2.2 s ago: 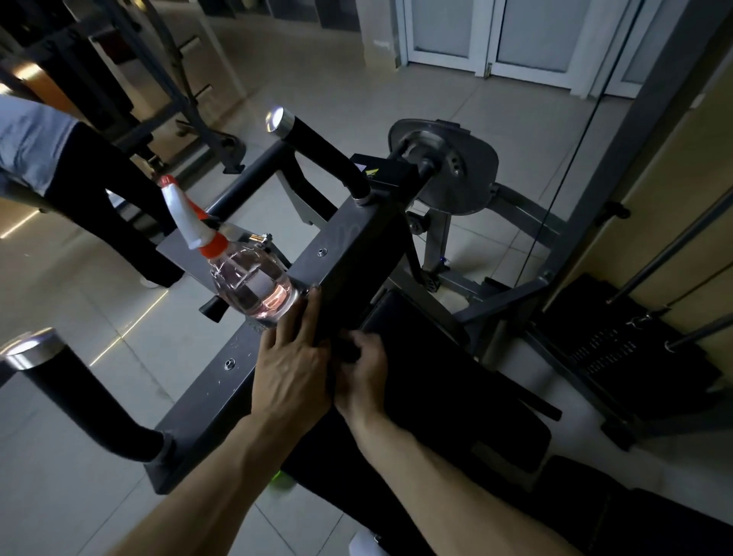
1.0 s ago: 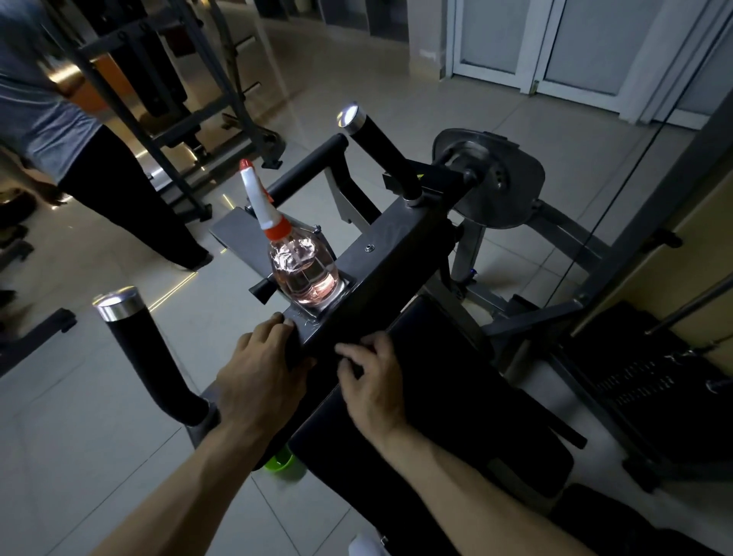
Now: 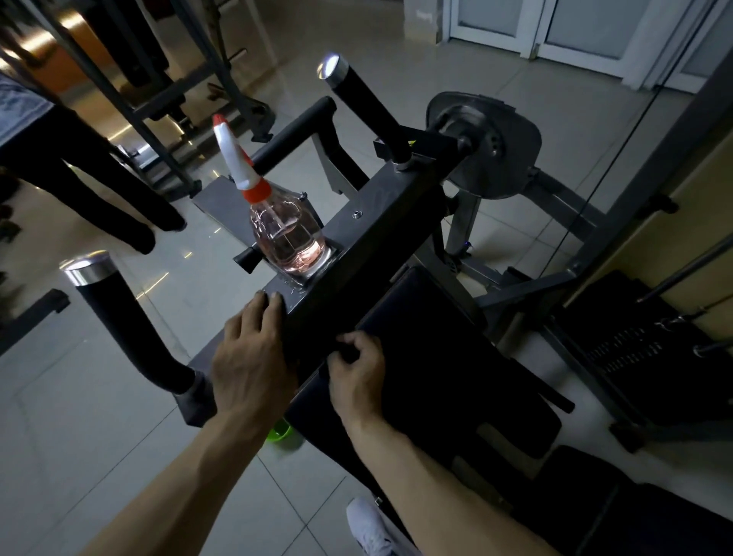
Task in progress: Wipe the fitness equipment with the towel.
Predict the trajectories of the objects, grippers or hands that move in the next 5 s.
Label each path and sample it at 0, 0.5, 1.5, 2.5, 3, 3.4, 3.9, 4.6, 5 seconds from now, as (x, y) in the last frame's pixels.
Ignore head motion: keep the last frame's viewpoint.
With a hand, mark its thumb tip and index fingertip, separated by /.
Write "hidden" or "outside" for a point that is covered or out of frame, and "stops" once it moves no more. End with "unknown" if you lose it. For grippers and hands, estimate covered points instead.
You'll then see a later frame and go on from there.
small dark towel: (346, 352) (351, 350) (361, 294) (329, 345) (297, 410) (284, 417) (282, 403) (233, 463) (223, 479)
left hand: (297, 361)/(272, 301) (294, 366)/(270, 301) (259, 396)/(257, 340) (224, 417)/(209, 378) (221, 416)/(200, 372) (219, 416)/(198, 373) (218, 416)/(199, 375) (195, 417)/(190, 369) (176, 428)/(190, 369)
right hand: (329, 355)/(331, 339) (334, 359)/(345, 338) (348, 299)/(354, 282) (327, 342)/(333, 324) (287, 409)/(294, 387) (274, 421)/(283, 399) (273, 402)/(276, 388) (232, 449)/(227, 443) (227, 460)/(220, 453)

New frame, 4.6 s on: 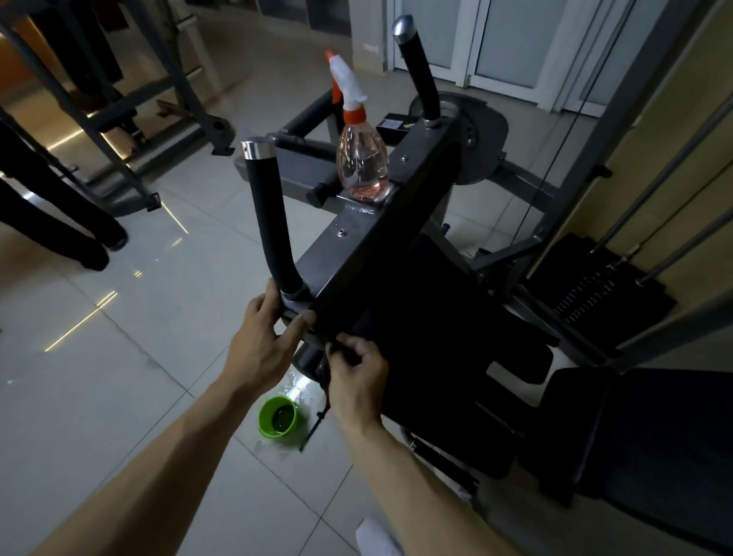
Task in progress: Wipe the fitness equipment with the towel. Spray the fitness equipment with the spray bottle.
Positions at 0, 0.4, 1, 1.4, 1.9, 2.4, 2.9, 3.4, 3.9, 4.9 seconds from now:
clear spray bottle with red and white trigger: (361, 147) (361, 147) (361, 147) (361, 147) (361, 147) (361, 147) (361, 147) (361, 147) (353, 146) (172, 259)
small dark towel: (339, 355) (327, 376) (290, 372) (298, 331) (300, 329) (293, 324) (278, 315) (261, 253) (253, 126) (149, 182)
left hand: (308, 311)/(289, 280) (307, 308)/(293, 275) (278, 371)/(284, 359) (317, 336)/(289, 325) (317, 337)/(290, 318) (312, 337)/(286, 316) (283, 326)/(285, 304) (248, 248)/(262, 246) (241, 105)/(256, 107) (151, 172)/(154, 183)
right hand: (333, 347)/(333, 337) (325, 362)/(324, 351) (317, 357)/(294, 355) (314, 263)/(321, 295) (318, 266)/(330, 307) (320, 264)/(339, 295) (301, 293)/(331, 257) (328, 223)/(356, 187) (330, 115)/(342, 115) (163, 214)/(183, 215)

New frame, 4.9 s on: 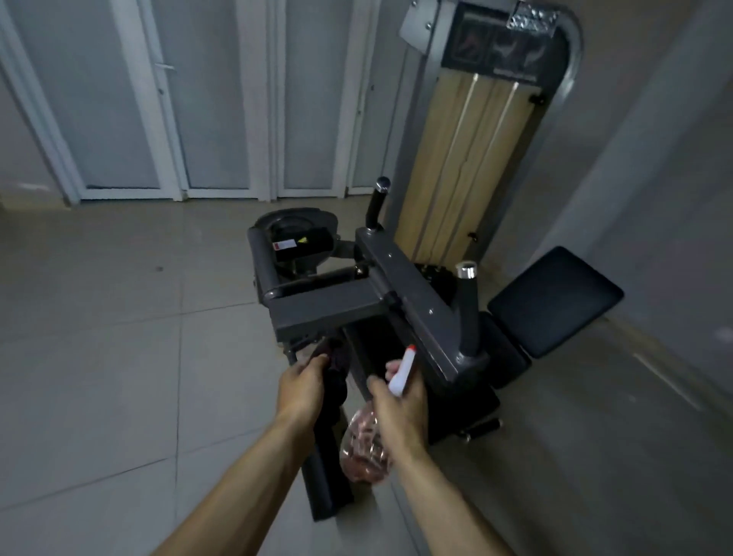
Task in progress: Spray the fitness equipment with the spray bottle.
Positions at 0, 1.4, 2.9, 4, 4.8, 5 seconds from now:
clear spray bottle with red and white trigger: (373, 430) (495, 403) (488, 411) (508, 445) (512, 490) (501, 480)
small dark towel: (332, 373) (407, 337) (407, 343) (446, 402) (459, 402) (444, 397)
left hand: (327, 362)/(340, 368) (410, 334)/(402, 330) (415, 352)/(406, 329) (439, 396)/(447, 386) (450, 399)/(460, 388) (435, 392)/(444, 381)
right hand: (372, 385)/(389, 371) (479, 358)/(482, 349) (481, 362)/(483, 352) (512, 400)/(515, 389) (507, 442)/(509, 425) (495, 432)/(495, 413)

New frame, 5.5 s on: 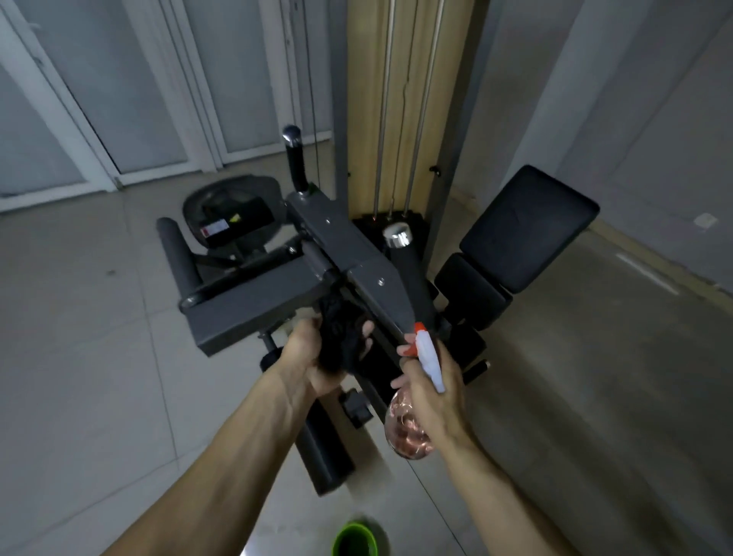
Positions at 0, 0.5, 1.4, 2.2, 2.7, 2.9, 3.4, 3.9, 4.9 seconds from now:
clear spray bottle with red and white trigger: (412, 408) (195, 344) (266, 253) (210, 186) (200, 202) (204, 203) (219, 212) (221, 204) (222, 206)
small dark towel: (340, 332) (125, 275) (231, 220) (295, 239) (304, 255) (299, 244) (298, 235) (284, 223) (322, 207)
left hand: (325, 314)/(356, 311) (112, 234)/(140, 245) (232, 202)/(242, 207) (306, 232)/(300, 228) (310, 246)/(316, 249) (300, 234)/(309, 239) (299, 231)/(307, 236) (291, 219)/(287, 213) (313, 210)/(322, 214)
right hand: (408, 360)/(404, 347) (196, 272)/(199, 275) (266, 195)/(279, 189) (247, 159)/(246, 160) (237, 182)/(238, 183) (241, 185)/(243, 183) (254, 191)/(255, 193) (256, 182)/(255, 183) (254, 187)/(256, 189)

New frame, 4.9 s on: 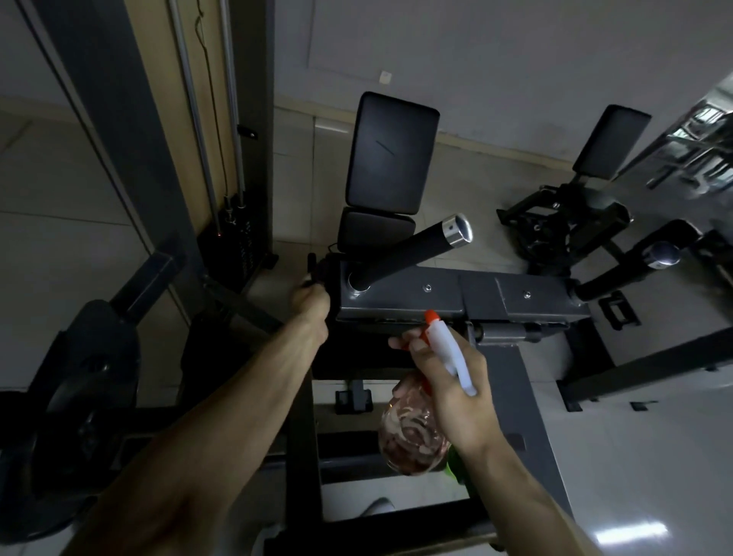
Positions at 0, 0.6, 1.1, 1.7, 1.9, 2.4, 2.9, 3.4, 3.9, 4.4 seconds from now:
clear spray bottle with red and white trigger: (417, 413) (433, 419) (596, 443) outside outside outside (689, 246) (600, 270) (541, 252) (498, 271)
small dark towel: (320, 279) (323, 317) (469, 295) outside outside (703, 322) (617, 273) (570, 311) (553, 313) (560, 291)
left hand: (319, 292)/(324, 286) (333, 317)/(339, 313) (468, 279)/(487, 254) outside outside (715, 310)/(701, 314) (611, 257)/(615, 255) (561, 299)/(557, 299) (554, 316)/(549, 325) (543, 276)/(565, 312)
right hand: (418, 342)/(405, 341) (443, 342)/(428, 345) (592, 349)/(591, 355) outside outside outside (685, 229)/(681, 200) (601, 279)/(578, 264) (548, 265)/(523, 261) (513, 278)/(496, 282)

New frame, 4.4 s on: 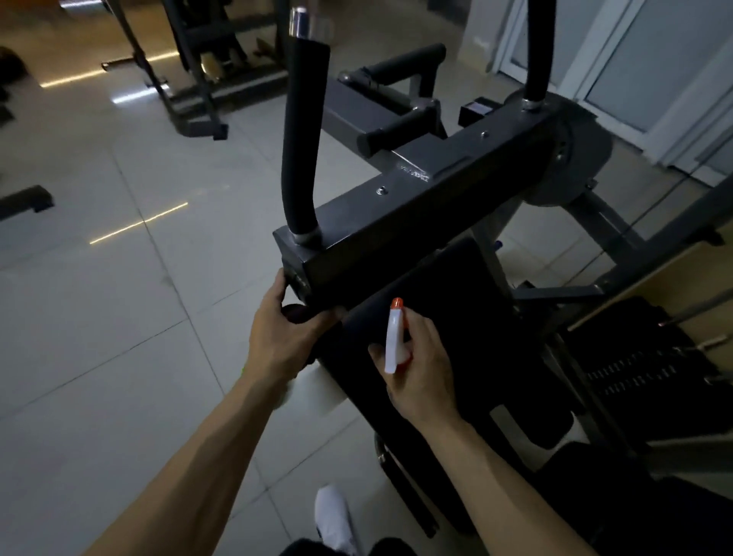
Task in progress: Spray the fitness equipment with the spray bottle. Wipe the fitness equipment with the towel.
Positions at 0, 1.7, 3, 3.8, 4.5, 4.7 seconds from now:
clear spray bottle with red and white trigger: (396, 350) (427, 334) (285, 395) (295, 436) (301, 429) (301, 429)
small dark towel: (302, 316) (400, 306) (255, 390) (252, 441) (245, 342) (300, 318)
left hand: (344, 309)/(300, 261) (413, 295)/(397, 284) (250, 370)/(257, 382) (250, 452)/(252, 437) (248, 351)/(228, 332) (303, 323)/(291, 305)
right hand: (369, 348)/(394, 312) (416, 306)/(430, 289) (250, 377)/(261, 358) (294, 426)/(299, 431) (237, 334)/(243, 330) (298, 309)/(296, 302)

